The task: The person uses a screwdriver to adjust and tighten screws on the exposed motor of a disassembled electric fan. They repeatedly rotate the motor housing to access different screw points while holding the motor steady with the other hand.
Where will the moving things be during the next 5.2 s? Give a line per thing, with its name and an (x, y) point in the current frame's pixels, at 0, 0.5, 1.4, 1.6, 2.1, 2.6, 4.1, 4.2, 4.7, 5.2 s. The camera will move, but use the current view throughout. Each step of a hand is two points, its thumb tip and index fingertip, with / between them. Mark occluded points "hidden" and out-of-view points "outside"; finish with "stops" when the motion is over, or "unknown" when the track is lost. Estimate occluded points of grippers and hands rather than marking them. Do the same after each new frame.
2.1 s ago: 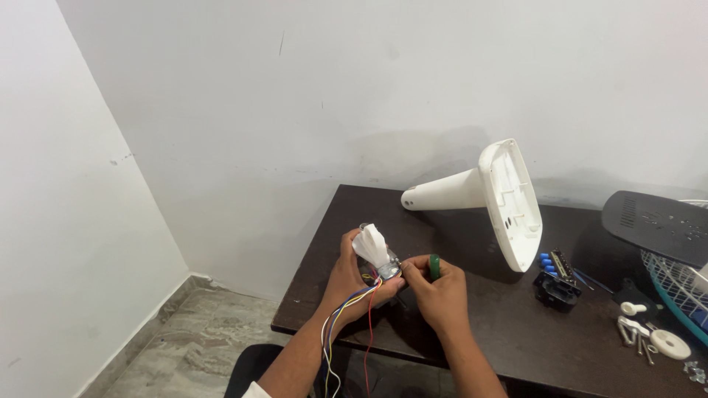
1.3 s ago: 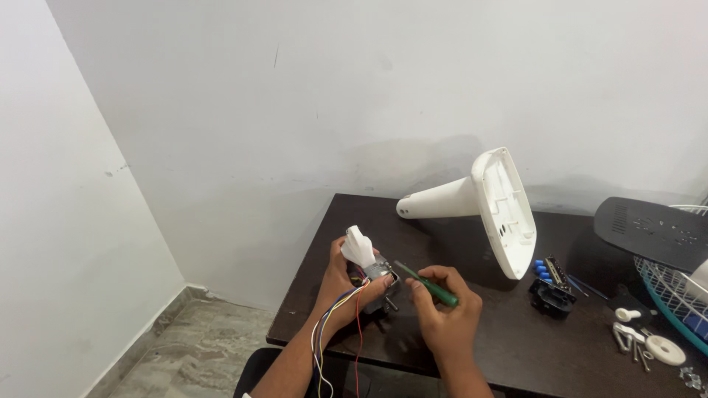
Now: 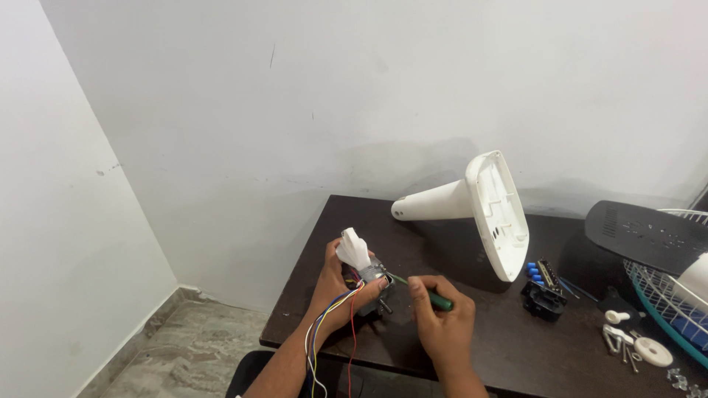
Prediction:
right hand: (411, 282)/(409, 286) (417, 288)/(404, 279) (411, 286)/(401, 274) (412, 293)/(418, 291) (409, 288)/(415, 288) (412, 289)/(416, 294) (408, 293)/(412, 294) (406, 299)/(409, 296) (405, 290)/(407, 286) (414, 288)/(410, 286)

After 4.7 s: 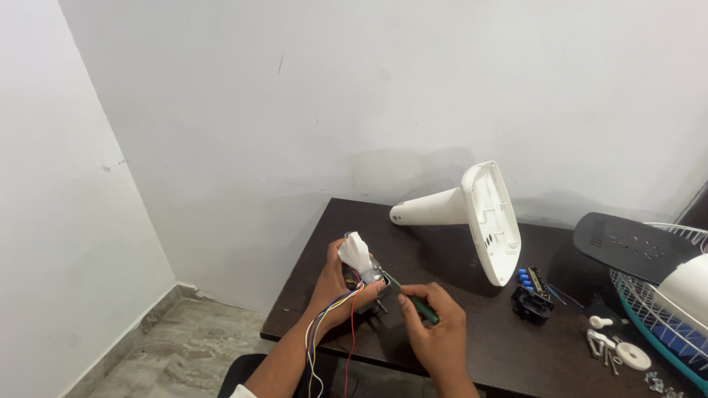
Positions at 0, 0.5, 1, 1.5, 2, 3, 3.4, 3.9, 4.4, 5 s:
green-handled screwdriver: (413, 300) (416, 302) (415, 304) (412, 306) (412, 309) (415, 305) (412, 307) (408, 312) (407, 314) hidden
right hand: (403, 295)/(405, 291) (412, 294)/(409, 291) (405, 302)/(408, 297) (404, 307)/(404, 302) (407, 300)/(407, 303) (402, 303)/(404, 298) (404, 303)/(405, 299) (400, 310)/(399, 301) (395, 315)/(392, 304) (395, 272)/(398, 274)

